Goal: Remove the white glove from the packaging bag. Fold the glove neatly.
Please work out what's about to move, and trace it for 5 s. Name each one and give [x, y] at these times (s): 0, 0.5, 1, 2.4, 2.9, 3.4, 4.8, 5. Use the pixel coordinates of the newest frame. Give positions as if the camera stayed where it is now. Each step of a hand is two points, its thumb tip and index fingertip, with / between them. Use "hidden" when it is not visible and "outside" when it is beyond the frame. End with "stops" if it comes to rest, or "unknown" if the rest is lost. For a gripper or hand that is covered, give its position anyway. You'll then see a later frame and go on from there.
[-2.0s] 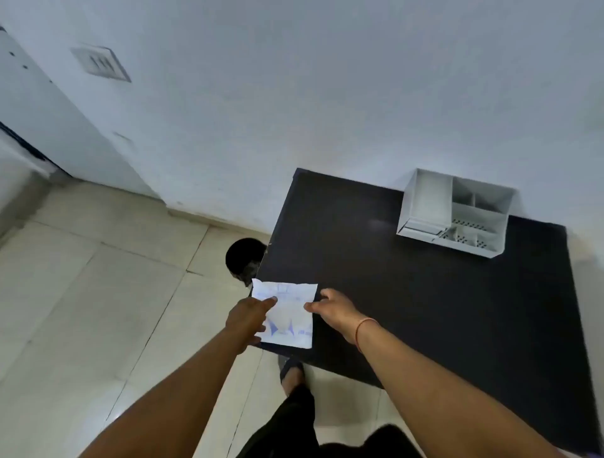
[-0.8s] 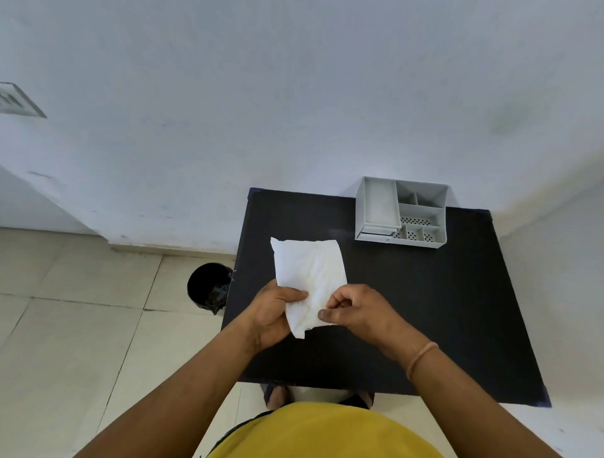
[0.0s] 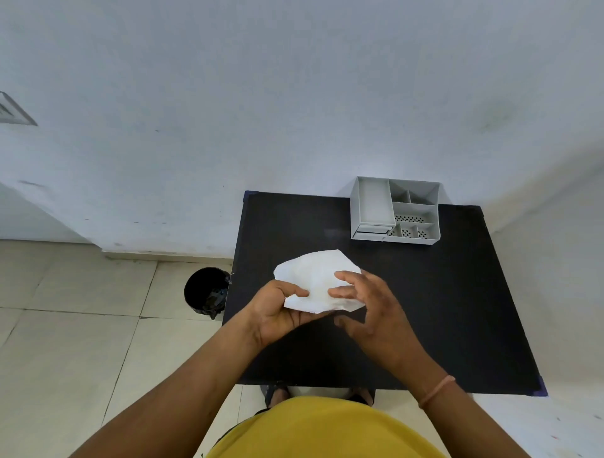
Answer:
white packaging bag with blue print: [318, 280] [335, 301] [337, 302] [317, 330] [311, 317] [294, 285] [278, 306] [278, 306]
white glove: hidden hidden hidden hidden hidden [372, 284] [431, 314] [441, 311]
left hand: [311, 297]/[311, 276] [319, 273]/[311, 254] [335, 277]/[336, 275] [322, 308]/[329, 303] [306, 270]/[300, 248] [267, 295]/[267, 296] [416, 293]/[414, 268] [423, 288]/[400, 248]
right hand: [333, 318]/[335, 278] [346, 284]/[352, 272] [335, 286]/[345, 273] [327, 316]/[326, 315] [335, 310]/[326, 311] [377, 288]/[374, 282] [435, 309]/[416, 307] [457, 281]/[429, 287]

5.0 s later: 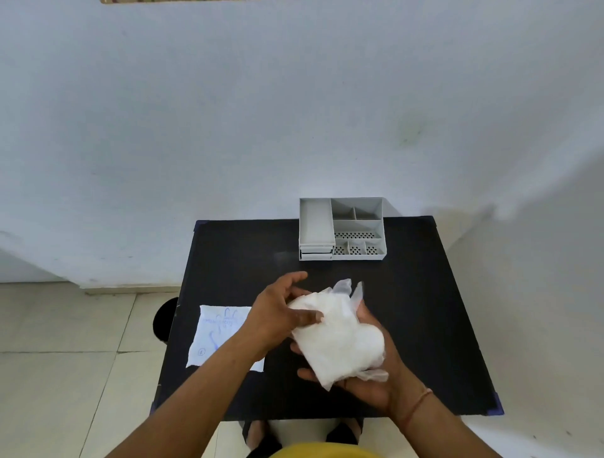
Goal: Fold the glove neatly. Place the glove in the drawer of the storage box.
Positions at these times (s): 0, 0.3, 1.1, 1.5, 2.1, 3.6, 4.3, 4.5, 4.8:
white glove: [338, 337] [345, 331] [341, 302] [331, 305] [301, 288] [348, 291] [348, 287] [347, 283] [334, 276]
gray storage box drawer: [316, 255] [316, 255] [316, 255] [316, 255] [316, 255] [316, 255] [317, 263] [316, 268] [310, 267]
left hand: [323, 314]/[307, 273] [334, 300]/[325, 290] [332, 289]/[335, 279] [323, 287]/[329, 283] [304, 297]/[311, 275] [309, 250]/[312, 249] [307, 287]/[311, 277] [308, 296]/[313, 286] [301, 267]/[300, 272]
right hand: [346, 306]/[325, 313] [347, 315]/[339, 326] [371, 316]/[354, 298] [329, 297]/[328, 295] [348, 272]/[318, 276] [351, 279]/[348, 276] [351, 278]/[348, 273] [348, 275]/[346, 270] [337, 263]/[335, 263]

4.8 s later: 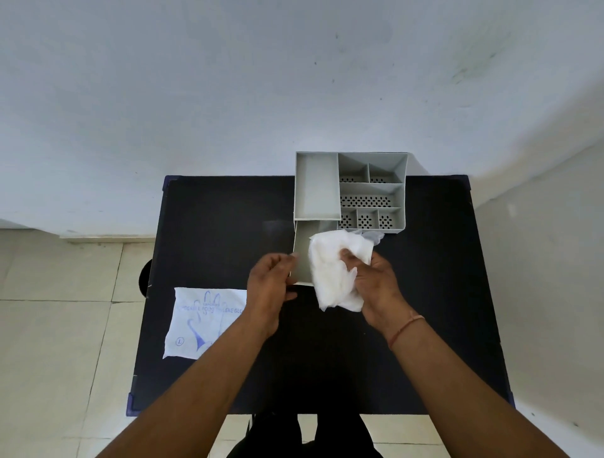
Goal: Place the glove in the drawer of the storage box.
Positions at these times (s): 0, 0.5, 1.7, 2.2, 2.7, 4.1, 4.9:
white glove: [338, 268] [318, 253] [317, 252] [318, 250] [318, 250] [319, 231] [319, 228]
gray storage box drawer: [308, 253] [317, 258] [317, 258] [317, 258] [317, 258] [319, 237] [319, 232]
left hand: [295, 258]/[293, 261] [305, 247]/[298, 230] [297, 261]/[312, 228] [318, 260]/[311, 246] [321, 279]/[308, 262] [311, 249]/[320, 225] [306, 247]/[303, 248]
right hand: [342, 252]/[340, 250] [329, 251]/[337, 252] [328, 255]/[329, 227] [338, 257]/[332, 235] [336, 263]/[335, 252] [330, 259]/[329, 230] [339, 248]/[335, 242]

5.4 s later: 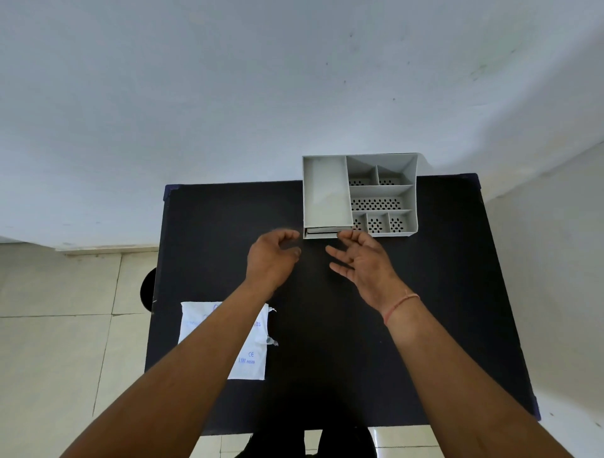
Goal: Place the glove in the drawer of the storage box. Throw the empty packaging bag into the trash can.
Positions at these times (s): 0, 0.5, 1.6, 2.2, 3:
white packaging bag with blue print: [229, 342] [211, 345] outside outside outside
left hand: [297, 251]/[298, 235] [222, 336]/[202, 317] [111, 387]/[125, 368] outside outside
right hand: [343, 257]/[337, 238] [253, 303]/[264, 281] [149, 441]/[142, 384] outside outside

